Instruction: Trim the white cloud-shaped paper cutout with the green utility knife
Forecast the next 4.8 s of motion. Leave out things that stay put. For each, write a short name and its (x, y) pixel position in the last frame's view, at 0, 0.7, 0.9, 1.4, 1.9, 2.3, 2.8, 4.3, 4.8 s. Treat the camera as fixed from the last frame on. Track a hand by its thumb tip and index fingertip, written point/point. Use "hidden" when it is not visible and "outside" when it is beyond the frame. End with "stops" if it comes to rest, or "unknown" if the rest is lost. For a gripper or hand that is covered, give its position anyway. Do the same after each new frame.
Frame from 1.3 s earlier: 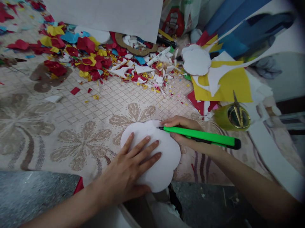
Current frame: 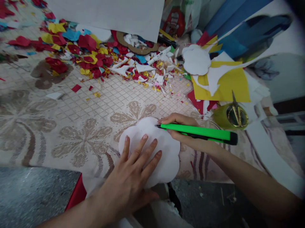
green utility knife: (198, 132) (200, 143) (202, 148) (201, 158) (200, 162) (203, 160) (210, 150) (211, 154) (215, 156)
left hand: (154, 190)/(163, 154) (153, 184)/(161, 153) (155, 185)/(162, 152) (155, 185)/(162, 153) (155, 187)/(162, 153) (155, 187)/(162, 153) (155, 189)/(162, 153) (153, 188)/(162, 153) (151, 183)/(162, 154)
right hand: (167, 131)/(162, 127) (170, 135)/(166, 130) (172, 138)/(168, 132) (173, 142)/(169, 135) (173, 145)/(170, 139) (176, 144)/(175, 138) (178, 141)/(175, 137) (179, 145)/(173, 138) (181, 143)/(179, 138)

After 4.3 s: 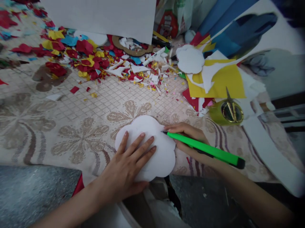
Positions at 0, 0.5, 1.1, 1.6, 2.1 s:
green utility knife: (203, 148) (208, 149) (204, 150) (208, 153) hidden
left hand: (150, 184)/(157, 150) (148, 179)/(157, 150) (147, 178)/(157, 149) (149, 181)/(158, 150) (145, 178)/(152, 141)
right hand: (173, 141)/(168, 134) (176, 138)/(173, 134) (174, 140)/(171, 136) (177, 143)/(174, 136) unknown

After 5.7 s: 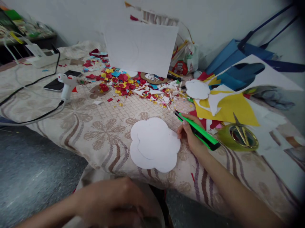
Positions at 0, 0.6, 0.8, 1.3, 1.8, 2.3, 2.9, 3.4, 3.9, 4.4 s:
large white cloud-shaped paper cutout: (155, 144) (155, 144) (155, 144) (155, 144) (155, 144) (155, 144) (152, 144) (152, 146) (154, 135) (155, 132)
green utility knife: (197, 130) (192, 131) (190, 132) (193, 130) (205, 126) (193, 115) (180, 134) (182, 134) (193, 127) (194, 126)
left hand: (142, 208)/(154, 212) (154, 104)/(151, 108) (151, 112)/(150, 113) (159, 108)/(167, 106) (157, 109)/(157, 112) (151, 112)/(150, 115) (148, 136)/(154, 122) (149, 136)/(158, 123) (161, 116)/(158, 118) (161, 112)/(156, 115)
right hand: (182, 121)/(181, 116) (177, 125)/(180, 117) (175, 126)/(177, 118) (180, 122)/(182, 116) (193, 114)/(196, 108) (181, 108)/(182, 103) (168, 127)/(168, 121) (166, 129)/(169, 121) (171, 122)/(178, 116) (175, 120)/(181, 115)

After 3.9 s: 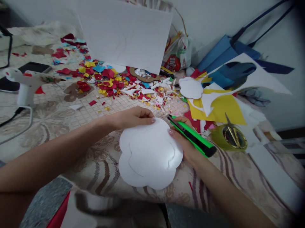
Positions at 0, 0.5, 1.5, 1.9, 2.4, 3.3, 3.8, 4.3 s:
large white cloud-shaped paper cutout: (151, 152) (152, 149) (157, 132) (152, 142) (162, 119) (174, 132) (164, 130) (158, 132)
green utility knife: (192, 136) (193, 135) (201, 129) (192, 131) (200, 131) (219, 130) (211, 133) hidden
left hand: (157, 124)/(153, 125) (156, 119)/(150, 122) (150, 106)/(147, 109) (149, 117)/(147, 118) (149, 103)/(145, 104) (145, 112)/(148, 102) (149, 109)/(149, 107) (149, 110)/(146, 109)
right hand: (168, 130)/(175, 122) (172, 127)/(178, 120) (180, 122)/(187, 115) (173, 127)/(177, 119) unknown

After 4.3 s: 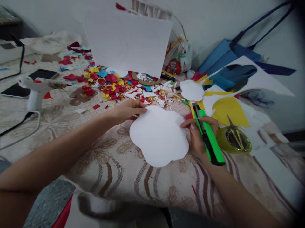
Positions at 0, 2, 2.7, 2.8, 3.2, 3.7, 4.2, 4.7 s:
large white cloud-shaped paper cutout: (159, 134) (150, 150) (150, 152) (150, 153) (149, 155) stops
green utility knife: hidden (199, 137) (198, 133) (197, 131) (193, 125) (190, 125) (189, 124) (191, 126)
left hand: (150, 113)/(147, 112) (153, 187)/(166, 162) (150, 187)/(166, 170) (149, 191)/(167, 166) (148, 196)/(167, 166) stops

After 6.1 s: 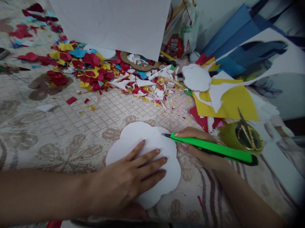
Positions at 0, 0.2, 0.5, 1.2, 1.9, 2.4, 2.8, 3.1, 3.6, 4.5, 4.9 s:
green utility knife: (211, 148) (212, 148) (212, 148) (208, 155) (206, 158) (211, 164) (211, 166) (213, 168) (215, 173) (212, 197) (204, 201)
left hand: (149, 218)/(168, 175) (149, 219)/(168, 176) (138, 202)/(161, 152) (133, 202)/(148, 142) (137, 202)/(152, 148) (139, 204)/(152, 149) (136, 198)/(155, 151) (133, 198)/(154, 150) (142, 204)/(153, 151) (143, 204)/(152, 150) (144, 202)/(153, 150)
right hand: (181, 143)/(175, 137) (181, 143)/(176, 138) (180, 143)/(175, 138) (178, 146)/(171, 141) (178, 146)/(171, 140) (180, 147)/(174, 141) (180, 149)/(174, 142) (180, 149)/(175, 144) (180, 151)/(175, 145) (177, 161)/(177, 154) (176, 168)/(179, 158)

